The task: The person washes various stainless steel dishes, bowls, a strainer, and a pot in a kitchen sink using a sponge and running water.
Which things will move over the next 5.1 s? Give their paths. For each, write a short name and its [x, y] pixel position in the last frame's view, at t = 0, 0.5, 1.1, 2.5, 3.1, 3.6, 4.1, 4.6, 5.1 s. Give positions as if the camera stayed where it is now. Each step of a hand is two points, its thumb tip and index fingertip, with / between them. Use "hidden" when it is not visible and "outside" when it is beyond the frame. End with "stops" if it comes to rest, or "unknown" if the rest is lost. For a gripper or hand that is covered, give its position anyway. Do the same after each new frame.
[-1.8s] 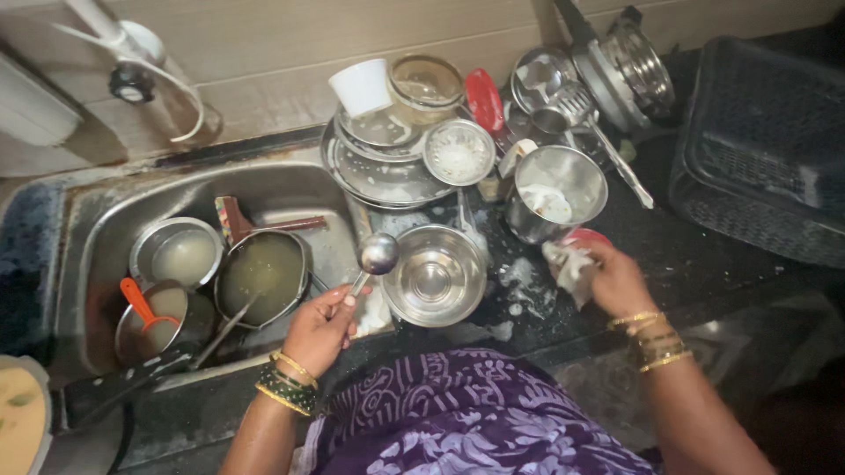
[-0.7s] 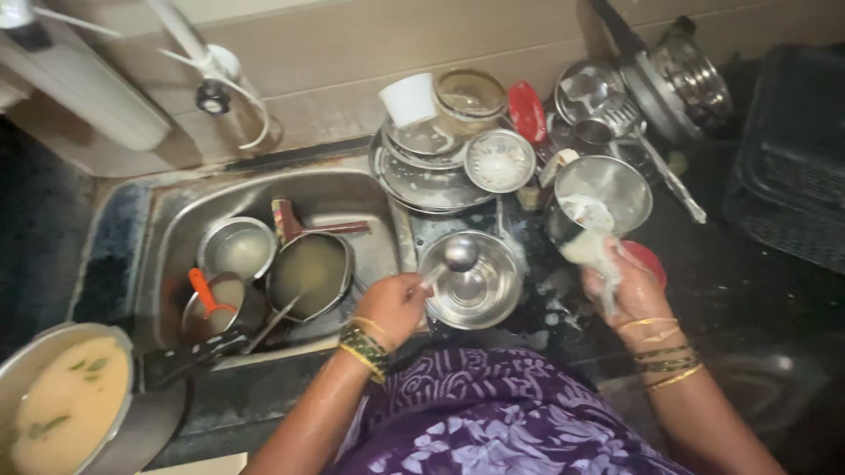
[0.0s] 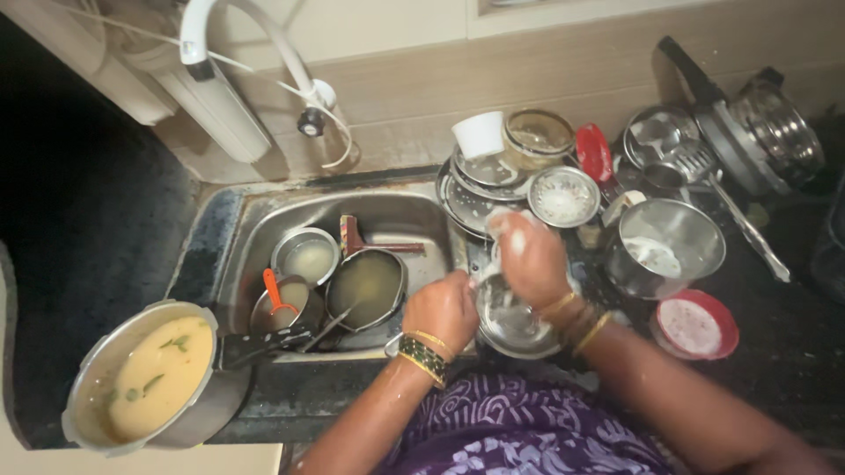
small steel ladle: [486, 272] [494, 266] [499, 258] [518, 244] hidden hidden hidden hidden hidden
long steel ladle: [327, 327] [327, 327] [327, 327] [327, 327] [358, 317] [360, 315] [382, 274] [471, 273] [496, 265]
soapy sponge cloth: [503, 227] [523, 229] [514, 277] [558, 273] [601, 273] [635, 273] [601, 272] [500, 196] [540, 194]
left hand: [470, 287]/[464, 292] [470, 282]/[463, 290] [487, 272]/[489, 297] [409, 241]/[415, 235] [376, 327]/[359, 323] [358, 340]/[350, 343] [389, 318]/[393, 312] [437, 333]/[444, 324] [473, 303]/[474, 305]
right hand: [505, 223]/[498, 224] [519, 219]/[511, 229] [505, 246]/[495, 260] [551, 283]/[541, 271] [609, 278]/[604, 270] [634, 290]/[624, 275] [596, 280]/[582, 266] [487, 198]/[488, 194] [521, 198]/[525, 196]

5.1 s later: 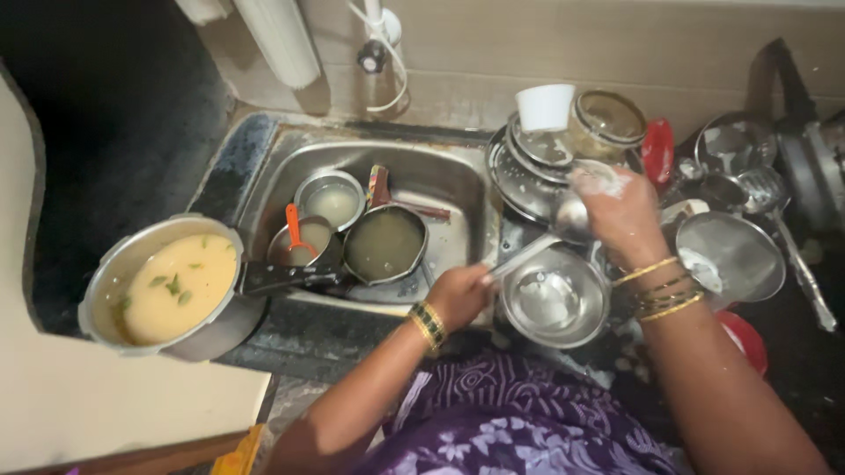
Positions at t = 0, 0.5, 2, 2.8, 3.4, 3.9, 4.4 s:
long steel ladle: [532, 248] [516, 247] [531, 246] [476, 228] [480, 240] [705, 203] [654, 209]
soapy sponge cloth: [595, 181] [564, 196] [591, 214] [551, 268] [569, 281] [743, 224] [639, 256]
steel bowl: [554, 298] [554, 298] [554, 298] [554, 298] [554, 298] [545, 306] [508, 280]
left hand: [496, 283]/[496, 285] [476, 266]/[461, 282] [472, 277]/[457, 302] [433, 188]/[431, 175] [420, 207]/[407, 188] [523, 358]/[539, 336] [485, 258]/[489, 270]
right hand: [574, 181]/[577, 181] [545, 211]/[549, 195] [582, 214]/[584, 198] [525, 294]/[530, 274] [556, 286]/[548, 273] [723, 231]/[724, 230] [643, 251]/[639, 231]

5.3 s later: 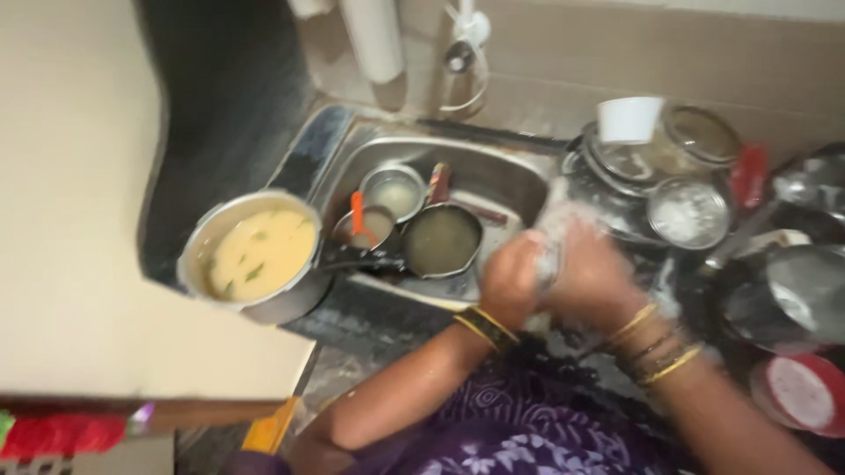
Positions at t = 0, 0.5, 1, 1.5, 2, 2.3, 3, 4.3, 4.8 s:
soapy sponge cloth: [560, 222] [587, 233] [623, 214] [562, 301] [567, 283] [576, 290] outside hidden [806, 387]
steel bowl: [552, 251] [576, 257] [586, 273] [585, 258] [576, 261] [596, 273] [837, 188] [833, 168] [833, 168]
slotted steel spoon: [500, 276] [500, 276] [500, 276] [500, 276] [500, 276] [500, 276] [500, 276] [504, 250] [570, 278]
left hand: [537, 235]/[554, 246] [545, 208]/[563, 234] [553, 241]/[563, 254] [546, 251]/[536, 223] [533, 248]/[533, 215] [561, 252]/[567, 224] [556, 286]/[563, 284] [515, 264]/[521, 279] [531, 325]/[520, 319]
right hand: [543, 275]/[563, 222] [559, 246]/[570, 213] [609, 215]/[595, 217] [560, 325]/[568, 313] [564, 323]/[567, 306] [557, 331]/[567, 304] [786, 217]/[808, 210] [776, 348]/[773, 349] [802, 362]/[799, 359]

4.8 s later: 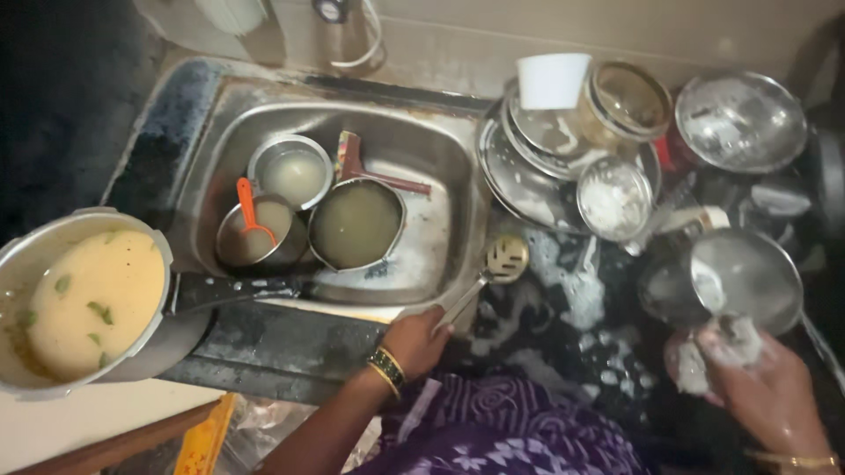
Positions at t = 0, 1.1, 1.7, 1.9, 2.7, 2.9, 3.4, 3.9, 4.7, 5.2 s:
soapy sponge cloth: [716, 352] hidden hidden [730, 369] stops
slotted steel spoon: [486, 277] hidden hidden [440, 306] [487, 313] [491, 312] stops
steel wool scrubber: hidden hidden hidden [453, 249] [517, 293] [520, 292] [530, 289] [551, 291] [539, 292] [535, 288]
left hand: [450, 327]/[440, 319] [433, 338]/[428, 328] [427, 331]/[424, 329] [430, 332]/[427, 324] [460, 334]/[462, 315] stops
right hand: [715, 344]/[712, 336] [387, 304]/[380, 291] [392, 288]/[392, 282] [450, 262]/[444, 248] [522, 285]/[525, 280] [524, 288]/[529, 282] [531, 292]/[540, 284] [548, 290]/[554, 284] [542, 303]/[543, 295] [539, 289]/[538, 283]

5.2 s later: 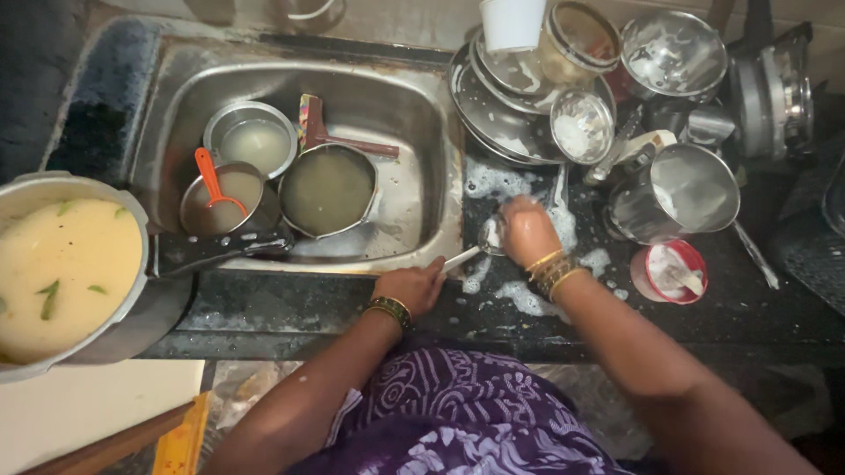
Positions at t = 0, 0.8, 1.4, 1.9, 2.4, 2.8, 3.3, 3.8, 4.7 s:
steel wool scrubber: [503, 227] [507, 241] [516, 233] [488, 228] [497, 251] [491, 237] [484, 241] [545, 216] hidden
left hand: [442, 280]/[441, 261] [440, 278]/[439, 258] [441, 280]/[440, 260] [443, 276]/[442, 257] [442, 276]/[441, 258] [440, 275]/[439, 256] [441, 273]/[439, 254] [437, 276]/[438, 281] [426, 273]/[423, 277]
right hand: [507, 227]/[506, 222] [505, 240]/[506, 236] [518, 240]/[518, 232] [495, 231]/[492, 224] [501, 253]/[503, 246] [495, 238]/[494, 234] [492, 243]/[489, 239] [543, 213]/[543, 203] [459, 258]/[463, 225]

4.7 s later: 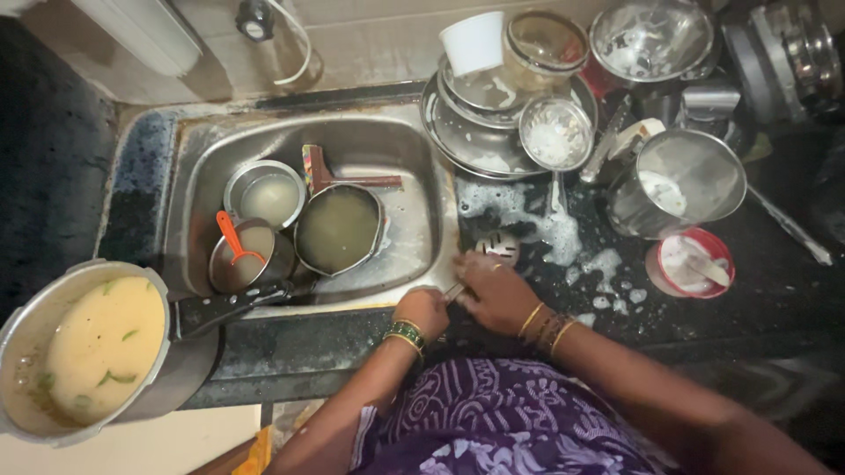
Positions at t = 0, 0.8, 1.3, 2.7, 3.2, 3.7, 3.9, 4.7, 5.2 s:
soapy sponge cloth: [697, 264] [697, 264] [697, 264] [697, 264] [697, 264] [674, 252] [670, 260] [681, 256] [554, 207]
slotted steel spoon: [481, 261] [471, 273] [463, 277] [472, 267] [476, 270] [466, 258] [498, 264] [535, 263] [495, 257]
left hand: [442, 300]/[441, 304] [440, 303]/[436, 308] [437, 305]/[435, 308] [440, 299]/[437, 302] [442, 305]/[439, 308] [421, 296]/[420, 308] [443, 294]/[441, 303] [480, 288]/[462, 301] [471, 271]/[455, 286]
right hand: [466, 283]/[467, 249] [474, 264]/[489, 227] [459, 287]/[487, 244] [503, 254]/[501, 248] [503, 261]/[505, 254] [659, 241]/[670, 236] [661, 259]/[672, 254] [682, 242]/[673, 230] [518, 223]/[517, 214]

